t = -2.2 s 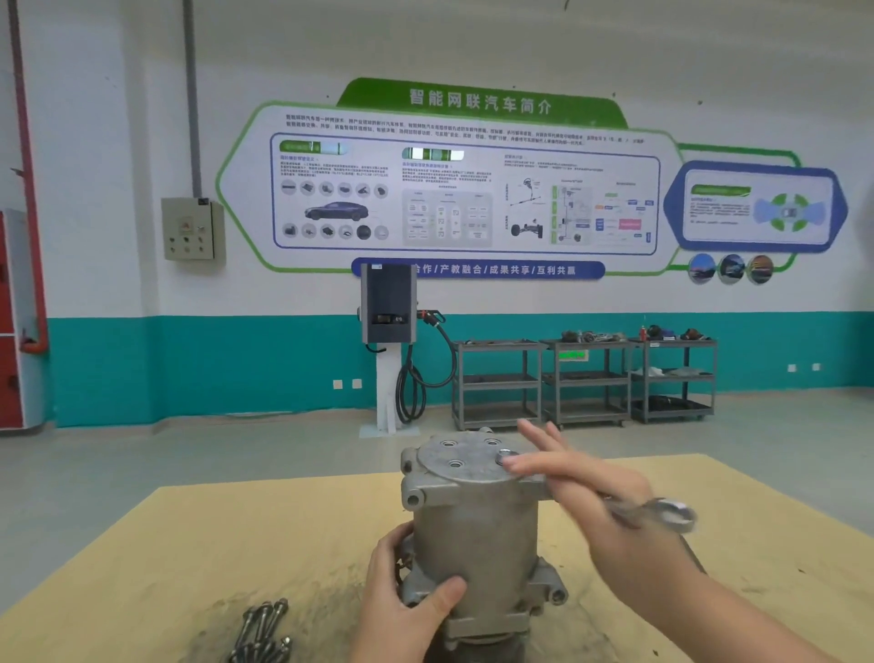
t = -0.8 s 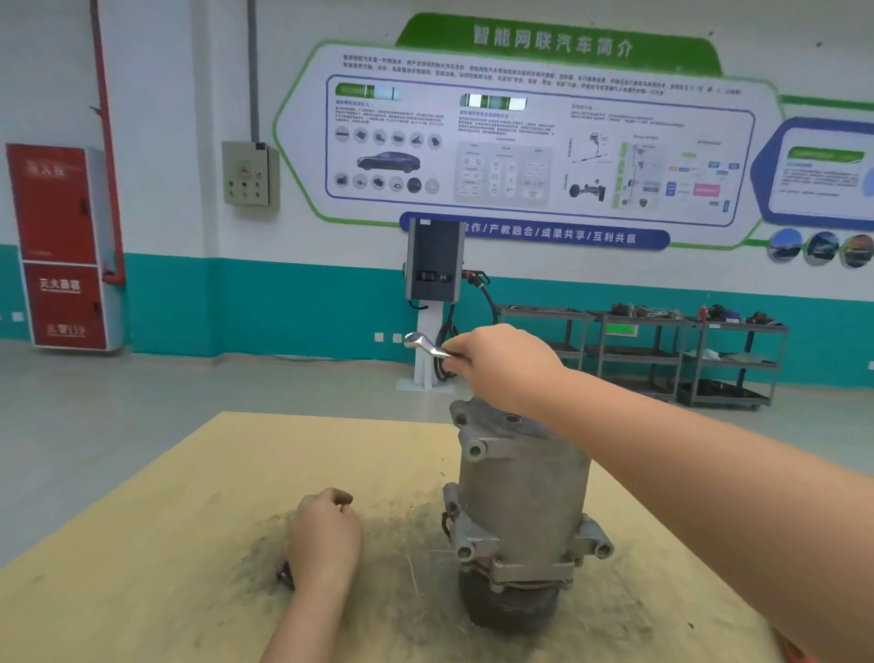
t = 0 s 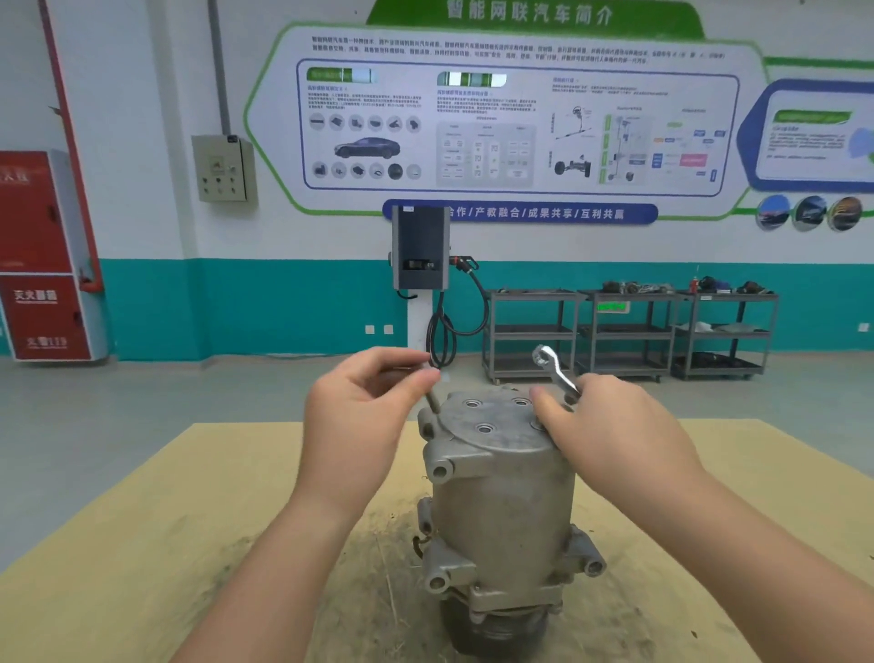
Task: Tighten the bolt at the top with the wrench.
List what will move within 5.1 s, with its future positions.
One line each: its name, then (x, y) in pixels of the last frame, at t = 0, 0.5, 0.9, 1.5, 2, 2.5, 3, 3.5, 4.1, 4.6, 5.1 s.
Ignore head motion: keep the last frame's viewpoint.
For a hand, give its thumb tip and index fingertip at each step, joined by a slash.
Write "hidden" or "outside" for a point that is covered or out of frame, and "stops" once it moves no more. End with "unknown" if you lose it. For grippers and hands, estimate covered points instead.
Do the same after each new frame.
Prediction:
silver ring wrench: (580, 399) (580, 402) (615, 355) (665, 372) (594, 366) (636, 478) (490, 366) (645, 401) (449, 376) (614, 380) (440, 422)
long steel bolt: (432, 396) (490, 422) (494, 422) (494, 422) (542, 415) (547, 436) (539, 411) (542, 426) (538, 419) stops
left hand: (433, 372)/(431, 361) (495, 409)/(500, 398) (482, 386)/(452, 376) (542, 539)/(400, 447) (502, 534)/(376, 458) (522, 565)/(439, 455) (514, 570)/(434, 462) (516, 570)/(428, 464) (511, 566)/(435, 464) (518, 565)/(434, 469) (513, 564)/(426, 469)
right hand: (532, 385)/(572, 420) (542, 381)/(569, 419) (575, 326)/(600, 382) (683, 327)/(702, 369) (600, 330)/(630, 350) (594, 445)/(563, 481) (465, 365)/(468, 378) (632, 388)/(650, 375) (408, 369)/(410, 374) (603, 374)/(611, 350) (418, 411)/(390, 425)

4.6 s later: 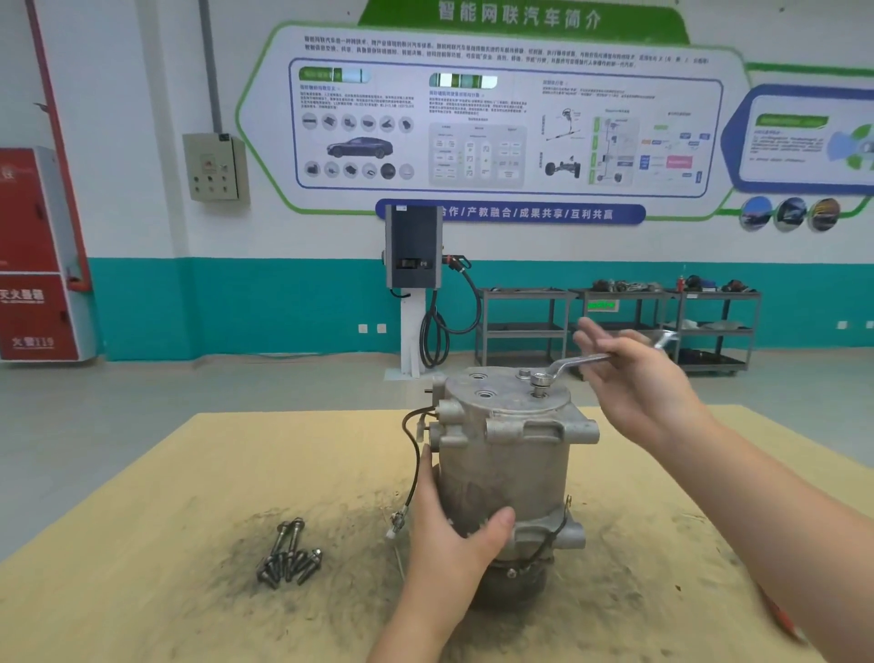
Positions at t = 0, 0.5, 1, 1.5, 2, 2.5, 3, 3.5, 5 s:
silver ring wrench: (605, 355) (449, 388) (581, 351) (462, 396) (560, 352) (481, 400) (565, 352) (488, 406) (513, 351)
left hand: (520, 517)/(441, 436) (516, 517)/(433, 438) (514, 522)/(432, 437) (511, 518)/(429, 438) (514, 522)/(435, 435) (504, 517)/(432, 442) (501, 506)/(429, 440) (508, 516)/(437, 444) (501, 525)/(429, 436)
right hand: (594, 350)/(601, 329) (429, 378)/(403, 393) (567, 353)/(559, 357) (450, 382)/(406, 355) (544, 356)/(546, 353) (475, 388)/(424, 368) (546, 354)/(551, 345) (478, 399)/(425, 381) (506, 343)/(504, 358)

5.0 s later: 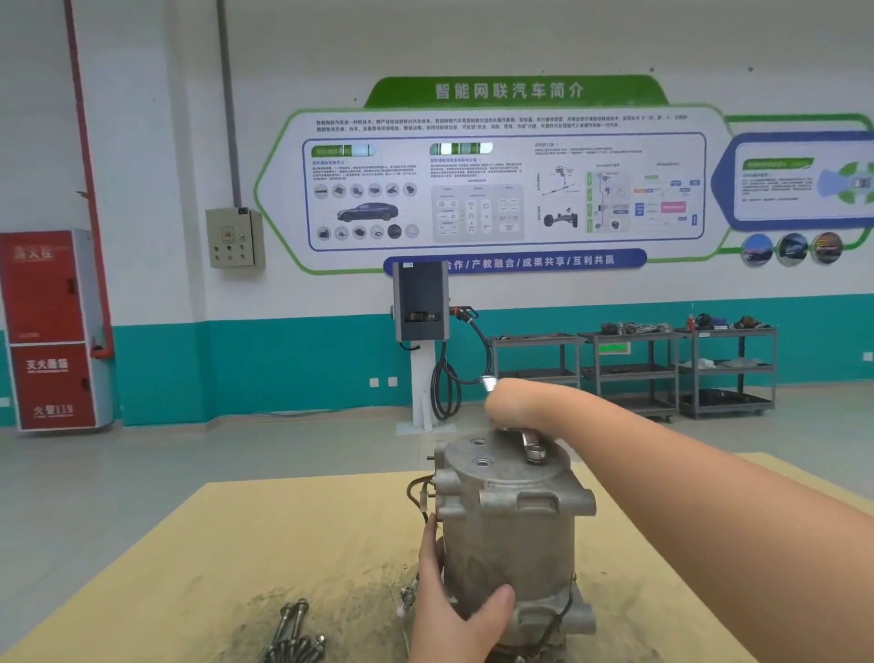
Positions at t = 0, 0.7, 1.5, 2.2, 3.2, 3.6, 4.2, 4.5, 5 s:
silver ring wrench: (512, 414) (487, 475) (641, 484) (533, 414) (460, 426) (450, 431) (445, 423) (441, 395) (596, 398)
long steel bolt: (298, 619) (298, 619) (298, 619) (298, 619) (298, 619) (298, 619) (298, 619) (298, 619) (361, 532)
left hand: (508, 606)/(433, 505) (510, 605)/(435, 504) (517, 626)/(438, 506) (523, 613)/(434, 500) (523, 612)/(428, 500) unknown
right hand: (505, 406)/(504, 421) (478, 462)/(438, 460) (561, 451)/(533, 448) (522, 419)/(530, 420) (443, 432)/(445, 432) (408, 439)/(433, 434) (410, 423)/(433, 432) (426, 380)/(426, 382) (588, 345)/(562, 369)

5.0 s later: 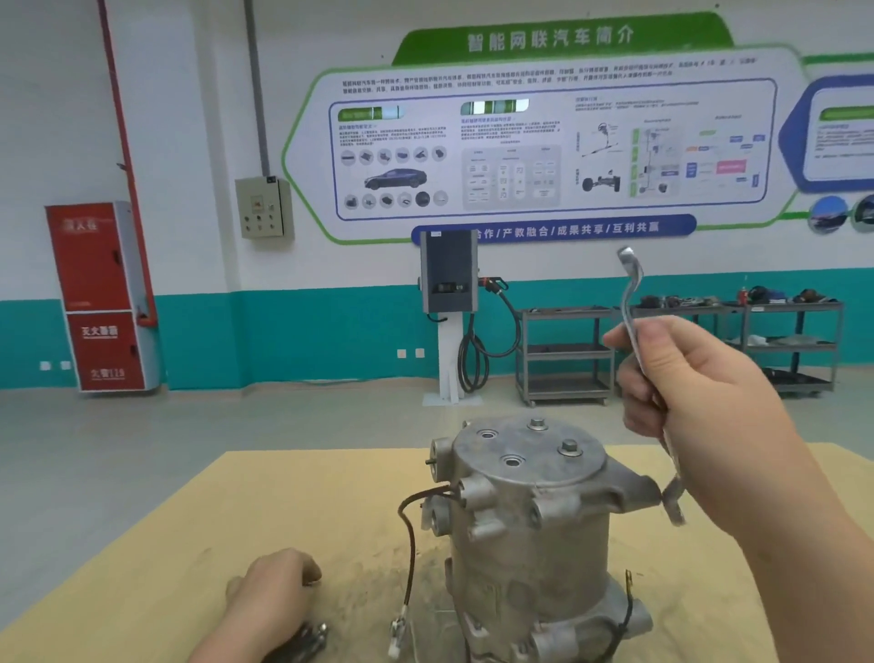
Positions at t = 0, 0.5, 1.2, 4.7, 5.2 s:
silver ring wrench: (649, 385) (653, 423) (652, 396) (603, 397) (505, 495)
long steel bolt: (358, 523) (444, 413) (519, 450) (568, 441) (569, 443)
left hand: (307, 571)/(326, 561) (437, 387)/(435, 376) (559, 505)/(487, 370) unknown
right hand: (641, 317)/(604, 347) (648, 391)/(653, 374) (657, 371)/(652, 373) (582, 381)/(609, 376) (460, 479)/(424, 493)

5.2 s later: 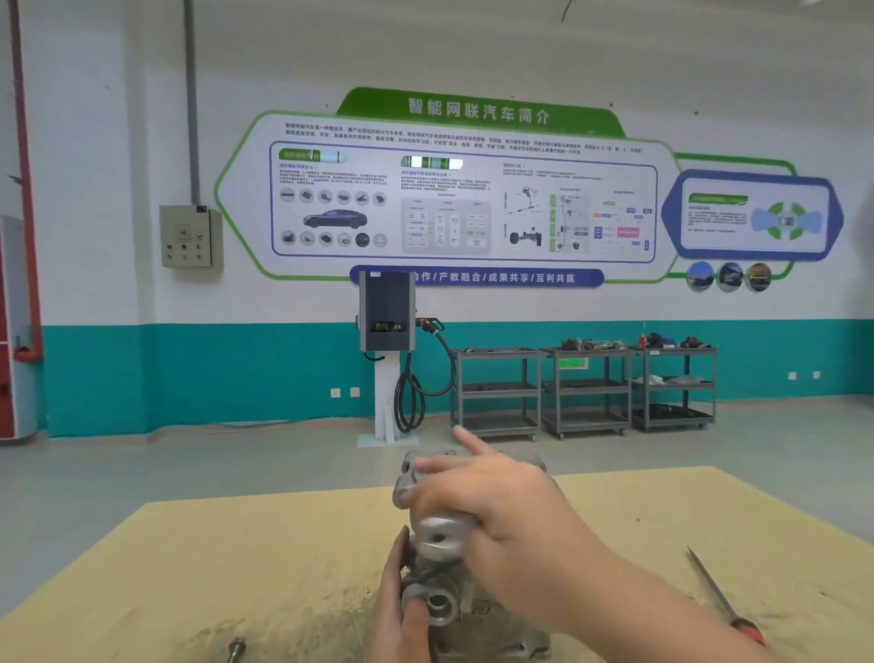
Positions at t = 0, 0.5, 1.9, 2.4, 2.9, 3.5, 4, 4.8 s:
silver ring wrench: (467, 509) (502, 431) (619, 476) (456, 429) (618, 477) (483, 430) (607, 464) (507, 430)
grey metal compressor: hidden (478, 572) (479, 590) stops
right hand: (433, 496)/(397, 513) (492, 417)/(486, 425) (559, 447)/(552, 433) (443, 432)/(449, 451) (558, 456)/(573, 452) (463, 426)/(466, 438) (617, 452)/(615, 438) (492, 424)/(500, 435)

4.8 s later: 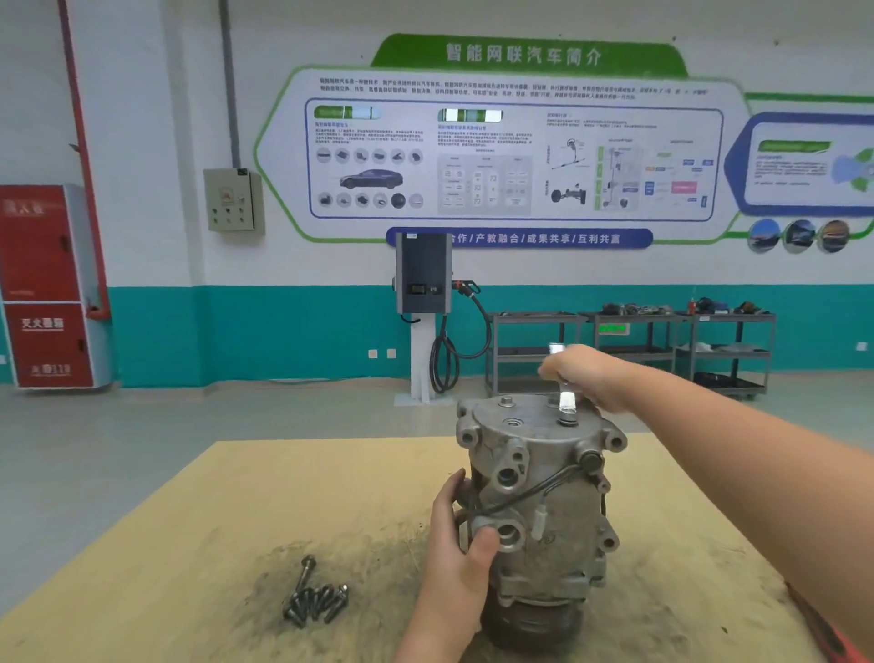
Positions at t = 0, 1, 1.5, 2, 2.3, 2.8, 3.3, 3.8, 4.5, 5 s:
silver ring wrench: (563, 380) (554, 381) (575, 448) (554, 382) (666, 406) (482, 417) (497, 435) (557, 414) (640, 533) (621, 528)
long steel bolt: (305, 574) (305, 574) (305, 574) (305, 574) (305, 574) (305, 574) (305, 574) (305, 574) (405, 479) (497, 391)
left hand: (506, 530)/(468, 467) (508, 526)/(472, 471) (509, 515)/(469, 471) (510, 532)/(469, 467) (506, 530)/(471, 467) (541, 546)/(479, 468) (550, 553)/(477, 473) (545, 609)/(478, 474) (302, 556)/(306, 555) (485, 365)/(488, 362)
right hand: (547, 374)/(556, 385) (541, 374)/(544, 382) (524, 432)/(471, 379) (536, 379)/(538, 394) (625, 390)/(604, 363) (486, 413)/(445, 400) (462, 409)/(430, 395) (510, 384)/(522, 393) (605, 525)/(598, 469) (571, 548)/(597, 465)

